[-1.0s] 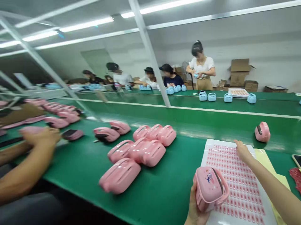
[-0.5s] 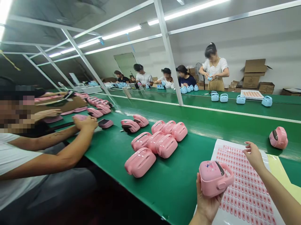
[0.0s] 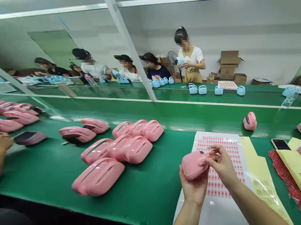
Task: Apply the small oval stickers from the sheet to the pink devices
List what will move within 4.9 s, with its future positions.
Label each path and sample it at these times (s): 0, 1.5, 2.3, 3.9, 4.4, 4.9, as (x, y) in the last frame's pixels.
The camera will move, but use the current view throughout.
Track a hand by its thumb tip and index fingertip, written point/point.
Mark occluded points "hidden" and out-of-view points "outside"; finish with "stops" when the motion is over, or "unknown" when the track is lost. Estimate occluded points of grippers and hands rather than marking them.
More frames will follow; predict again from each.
pink device with handle: (195, 165) (200, 165) (203, 168) (222, 183) (230, 174) (237, 121)
left hand: (185, 164)/(196, 154) (188, 164)/(197, 154) (206, 186)/(190, 158) (221, 214)/(215, 173) unknown
right hand: (205, 160)/(210, 148) (212, 150)/(215, 139) (215, 143)/(215, 134) (223, 170)/(218, 153) (227, 160)/(225, 149) (240, 118)/(244, 114)

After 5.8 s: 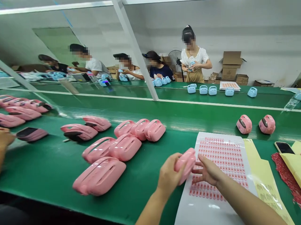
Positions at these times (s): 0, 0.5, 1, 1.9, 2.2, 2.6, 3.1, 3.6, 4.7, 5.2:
pink device with handle: (185, 166) (223, 175) (221, 175) (219, 176) (232, 172) (230, 171) (227, 170) (224, 166) (224, 168) (204, 171)
left hand: (182, 161)/(183, 157) (200, 173)/(207, 160) unknown
right hand: (197, 156)/(193, 158) (229, 173)/(221, 154) (268, 173)/(269, 174) (265, 173)/(266, 180) (236, 173)/(238, 176) (229, 173)/(231, 175) (228, 172)/(228, 176) (228, 183)/(236, 160) (233, 178)/(224, 175) (232, 177)/(227, 160)

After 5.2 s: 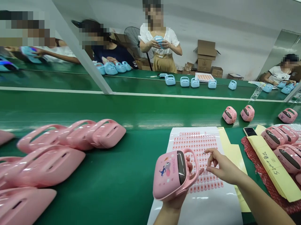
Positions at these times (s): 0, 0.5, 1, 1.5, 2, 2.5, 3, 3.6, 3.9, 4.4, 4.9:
pink device with handle: (174, 174) (170, 176) (171, 178) (182, 175) (193, 172) (193, 172) (192, 171) (181, 172) (176, 171) (167, 169) (175, 167)
right hand: (207, 170)/(202, 155) (201, 175)/(199, 151) (202, 170)/(202, 153) (201, 168)/(199, 147) (199, 172)/(191, 151) (199, 171)/(189, 151) (194, 170)/(194, 145) (202, 133)/(202, 130) (197, 129)/(198, 126) (188, 149)/(192, 138) (185, 162)/(194, 149)

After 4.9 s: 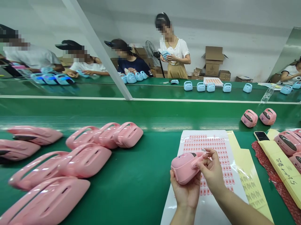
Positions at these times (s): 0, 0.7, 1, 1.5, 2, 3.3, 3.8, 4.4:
pink device with handle: (186, 167) (187, 169) (186, 169) (181, 169) (178, 177) (201, 186) (201, 188) (202, 189)
left hand: (176, 168)/(184, 156) (176, 170)/(185, 158) (177, 170)/(188, 158) (172, 169)/(181, 158) (170, 180)/(166, 166) (202, 207)/(192, 169) (205, 218)/(193, 171) outside/(194, 175)
right hand: (196, 163)/(204, 151) (198, 162)/(203, 153) (199, 168)/(199, 158) (197, 168)/(192, 154) (207, 137)/(202, 128) (206, 179)/(194, 150) (206, 176)/(197, 158) (206, 171)/(202, 160)

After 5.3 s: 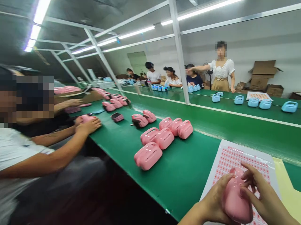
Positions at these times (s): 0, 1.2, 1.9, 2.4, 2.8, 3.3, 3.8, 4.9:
pink device with handle: (237, 198) (241, 194) (241, 195) (242, 197) (240, 196) (237, 198) (236, 190) (266, 139)
left hand: outside/(231, 176) (235, 220)/(229, 171) (234, 221)/(229, 171) (235, 222)/(238, 187) (232, 216)/(238, 189) outside/(228, 182) (221, 224)/(228, 173) (141, 153)/(140, 153)
right hand: (245, 183)/(241, 167) (243, 185)/(237, 158) (242, 187)/(235, 161) (245, 185)/(239, 165) (245, 193)/(240, 166) (236, 178)/(234, 161) (242, 174)/(239, 166) (270, 134)/(283, 130)

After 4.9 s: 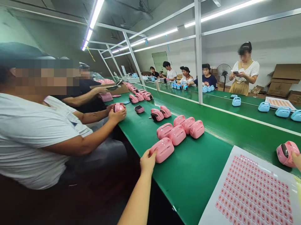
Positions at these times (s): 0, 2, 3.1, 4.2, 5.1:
pink device with handle: (287, 154) outside stops
pink device with handle: (162, 150) hidden (263, 199) (259, 195) (262, 192)
right hand: (291, 148)/outside outside (265, 199)/(266, 204) (259, 197)/(261, 200) (260, 199)/(261, 205)

